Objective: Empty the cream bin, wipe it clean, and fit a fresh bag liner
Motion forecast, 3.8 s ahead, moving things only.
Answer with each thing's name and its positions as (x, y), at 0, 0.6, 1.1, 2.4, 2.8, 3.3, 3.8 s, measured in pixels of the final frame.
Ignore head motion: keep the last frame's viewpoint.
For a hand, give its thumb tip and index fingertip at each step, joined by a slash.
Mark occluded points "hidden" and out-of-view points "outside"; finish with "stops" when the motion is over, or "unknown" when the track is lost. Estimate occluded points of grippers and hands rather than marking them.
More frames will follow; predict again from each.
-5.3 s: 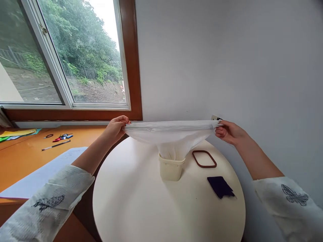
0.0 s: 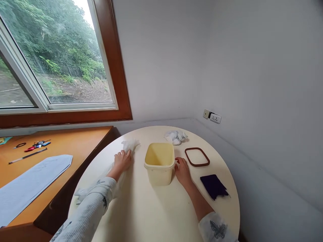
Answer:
empty translucent plastic bag: (112, 171) (109, 177) stops
white plastic bag holding crumpled paper: (176, 137) (176, 137) (176, 137) (172, 134) (169, 136) (168, 149) hidden
cream plastic bin: (160, 163) (160, 163) (157, 162) (144, 153) stops
left hand: (131, 156)/(130, 151) (140, 151)/(143, 150) (143, 169)/(141, 171) (151, 171)/(150, 176) (156, 174)/(157, 175) (155, 175)/(156, 166) (157, 173)/(157, 166)
right hand: (178, 165)/(175, 160) (177, 166)/(175, 160) (171, 163)/(168, 160) (178, 139)/(181, 137) (176, 140)/(178, 139) (177, 153)/(178, 154) unknown

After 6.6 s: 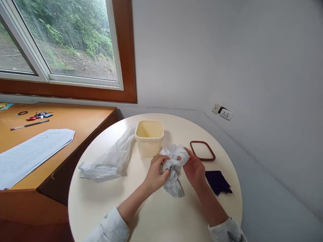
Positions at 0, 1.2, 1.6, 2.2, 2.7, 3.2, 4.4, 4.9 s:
white plastic bag holding crumpled paper: (174, 165) (174, 174) (179, 169) (175, 167) (186, 164) (174, 109) (159, 127) (165, 134)
left hand: (165, 171)/(171, 161) (171, 168)/(173, 162) (164, 162)/(169, 161) (160, 158)/(163, 160) (171, 167)/(176, 168) (154, 100)/(160, 98) (148, 136)/(149, 128) (152, 147)/(157, 143)
right hand: (191, 154)/(184, 149) (182, 164)/(187, 168) (188, 155)/(192, 153) (191, 159)/(189, 151) (201, 157)/(202, 143) (202, 109)/(207, 102) (169, 118)/(172, 115) (173, 121)/(174, 112)

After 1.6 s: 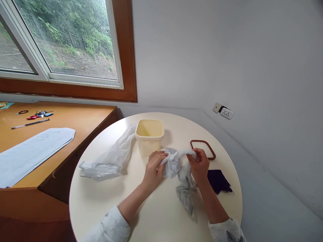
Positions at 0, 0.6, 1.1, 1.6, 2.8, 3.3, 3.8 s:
white plastic bag holding crumpled paper: (179, 168) (175, 166) (187, 163) (175, 108) (159, 126) (166, 133) (161, 124)
left hand: (164, 161)/(170, 160) (161, 157)/(164, 159) (172, 166)/(176, 167) (154, 98)/(161, 96) (148, 135)/(149, 127) (152, 146)/(157, 142) (165, 123)/(164, 124)
right hand: (188, 154)/(192, 152) (192, 158)/(190, 150) (202, 156)/(202, 142) (204, 108)/(208, 101) (169, 117)/(172, 114) (173, 120)/(175, 111) (174, 103)/(174, 100)

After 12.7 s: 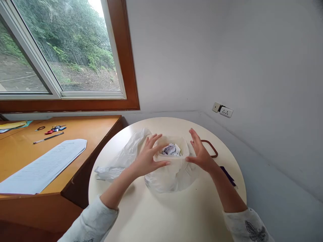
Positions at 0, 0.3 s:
left hand: (169, 164)/(169, 145) (174, 166)/(170, 167)
right hand: (185, 159)/(193, 130) (173, 168)/(175, 156)

